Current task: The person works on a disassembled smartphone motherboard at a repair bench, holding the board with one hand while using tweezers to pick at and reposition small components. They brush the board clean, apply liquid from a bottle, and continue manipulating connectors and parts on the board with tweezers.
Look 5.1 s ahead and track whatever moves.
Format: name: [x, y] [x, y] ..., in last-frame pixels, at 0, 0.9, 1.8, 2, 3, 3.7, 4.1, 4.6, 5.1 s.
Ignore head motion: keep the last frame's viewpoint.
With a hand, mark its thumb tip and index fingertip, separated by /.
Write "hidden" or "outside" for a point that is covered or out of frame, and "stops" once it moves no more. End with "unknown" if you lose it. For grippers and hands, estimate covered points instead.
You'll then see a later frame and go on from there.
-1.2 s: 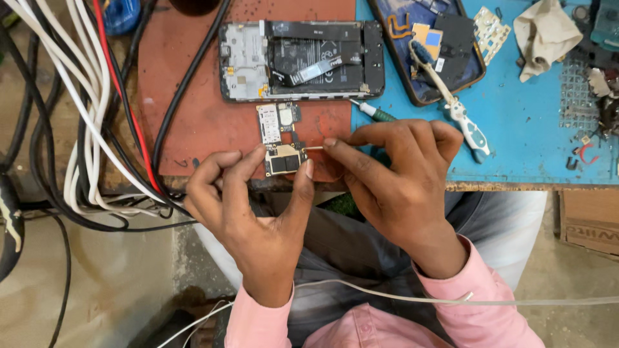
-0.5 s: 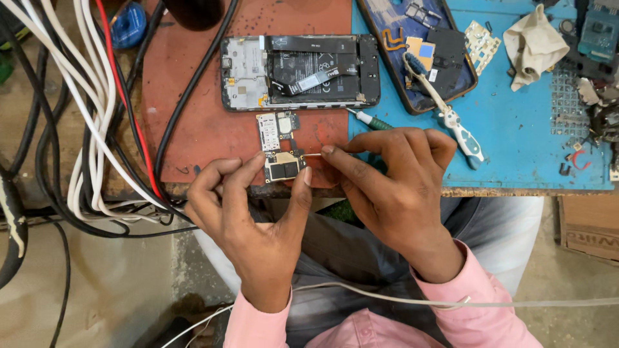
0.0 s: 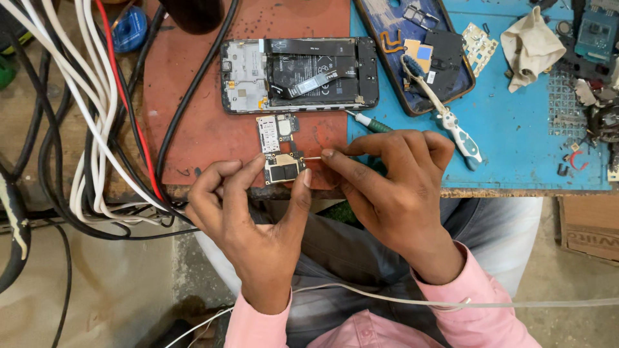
metal tweezers: [354, 155] [355, 154] [372, 149] [453, 140] [373, 211] [361, 215] stops
left hand: [306, 178]/[261, 160] [308, 177]/[263, 159] [307, 179]/[261, 161] [302, 183]/[259, 161] [286, 192]/[250, 159] stops
right hand: [338, 176]/[327, 151] [340, 174]/[329, 150] [366, 153]/[364, 145] [440, 153]/[448, 143] [340, 203]/[338, 190] [332, 204]/[329, 197] [332, 205]/[329, 198] [332, 203]/[330, 198] [334, 208]/[331, 199]

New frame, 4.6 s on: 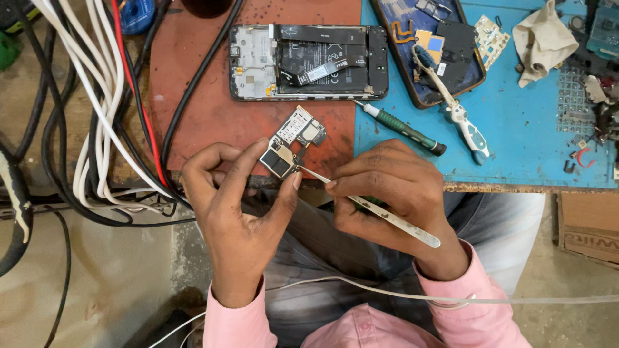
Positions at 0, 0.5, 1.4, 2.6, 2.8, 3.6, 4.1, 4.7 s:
metal tweezers: [369, 206] [371, 206] [367, 210] [383, 188] [395, 172] [374, 150] [360, 144] [363, 143]
right hand: [340, 192]/[339, 186] [341, 197]/[340, 188] [337, 192]/[337, 186] [350, 172]/[355, 158] [361, 157]/[363, 130] [359, 154]/[348, 136] [350, 163]/[335, 143] [347, 160]/[338, 139]

